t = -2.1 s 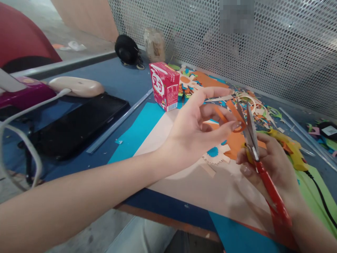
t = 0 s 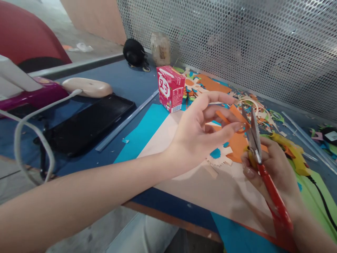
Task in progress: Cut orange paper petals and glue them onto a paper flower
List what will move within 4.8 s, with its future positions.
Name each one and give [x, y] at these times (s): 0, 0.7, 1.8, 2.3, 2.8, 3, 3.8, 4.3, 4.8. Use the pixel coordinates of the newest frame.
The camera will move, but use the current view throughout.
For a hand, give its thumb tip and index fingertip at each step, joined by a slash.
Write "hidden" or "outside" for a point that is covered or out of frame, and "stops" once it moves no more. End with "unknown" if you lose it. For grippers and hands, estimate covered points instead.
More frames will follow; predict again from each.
left hand: [242, 125]/[234, 104] [245, 127]/[228, 104] [245, 128]/[229, 107] [247, 125]/[227, 105] [246, 127]/[226, 108] [246, 128]/[226, 108] [249, 128]/[225, 108] [244, 126]/[225, 108] [244, 127]/[227, 106]

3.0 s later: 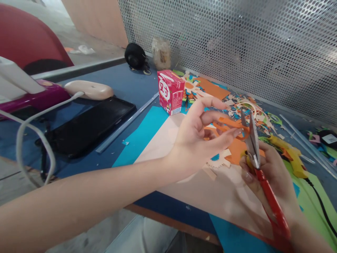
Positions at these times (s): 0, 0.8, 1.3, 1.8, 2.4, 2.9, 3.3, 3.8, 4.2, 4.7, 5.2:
orange paper petal: [235, 126] [233, 127] [237, 124] [237, 122] [238, 118] [237, 116] [241, 115] [239, 120] [235, 123] stops
left hand: [243, 131]/[224, 112] [245, 131]/[223, 112] [241, 129]/[223, 111] [241, 130]/[224, 110] [240, 128]/[226, 107] [239, 128]/[226, 107] [242, 126]/[229, 103] [242, 109]/[223, 85] [243, 106]/[219, 80] [244, 105]/[223, 81] [246, 103]/[225, 79]

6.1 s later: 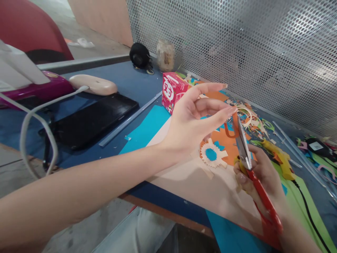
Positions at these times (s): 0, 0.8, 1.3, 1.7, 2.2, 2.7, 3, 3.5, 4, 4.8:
left hand: [235, 111]/[225, 90] [234, 109]/[225, 91] [235, 110]/[223, 93] [236, 110]/[225, 94] [237, 109]/[224, 95] [236, 110]/[225, 95] [236, 111]/[224, 97] [234, 112]/[224, 99] [236, 113]/[226, 96] [237, 117]/[230, 94]

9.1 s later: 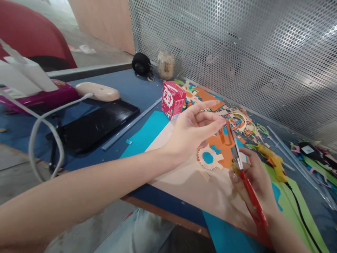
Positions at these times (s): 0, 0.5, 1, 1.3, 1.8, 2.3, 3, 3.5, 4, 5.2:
red and yellow handled scissors: [243, 173] [242, 173] [243, 173] [243, 173] [243, 173] [243, 173] [244, 175] [249, 173] [244, 163] [255, 190]
orange paper petal: [227, 134] [228, 135] [229, 135] [230, 135] [230, 135] [229, 137] [232, 140] [232, 138] [221, 132] [213, 122]
left hand: [227, 121]/[219, 104] [228, 122]/[221, 104] [228, 122]/[222, 104] [229, 122]/[222, 105] [230, 123]/[223, 104] [229, 125]/[224, 105] [231, 128]/[226, 109] [231, 127]/[224, 109] [220, 128]/[217, 112] [212, 115]/[208, 103]
right hand: [224, 171]/[233, 152] [225, 170]/[234, 152] [225, 171]/[233, 153] [227, 171]/[234, 152] [227, 169]/[235, 151] [228, 169]/[234, 152] [227, 170]/[234, 150] [231, 168]/[236, 151] [235, 160]/[243, 147] [216, 156]/[211, 147]

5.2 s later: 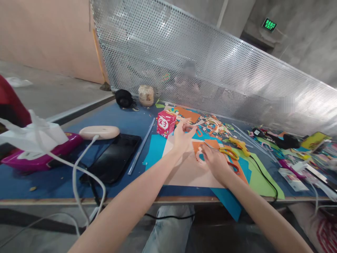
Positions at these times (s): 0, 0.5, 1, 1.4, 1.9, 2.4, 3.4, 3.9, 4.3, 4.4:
orange paper petal: [199, 131] [201, 134] [203, 136] [203, 138] [203, 143] [206, 143] [208, 145] [207, 143] stops
left hand: [196, 127]/[192, 120] [201, 129]/[195, 125] [202, 132]/[195, 127] [206, 141]/[203, 130] [202, 146]/[203, 140] [206, 144]/[206, 142] [210, 151]/[210, 145] [212, 149]/[210, 145] [208, 143]/[205, 139] [207, 144]/[204, 139]
right hand: [206, 153]/[201, 148] [225, 129]/[221, 128] [205, 139]/[204, 141] [208, 141]/[206, 143] [206, 144]/[204, 145] [207, 143]/[207, 145] [211, 141]/[210, 144] [210, 141]/[211, 143] [209, 143]/[209, 144] [208, 143]/[208, 144]

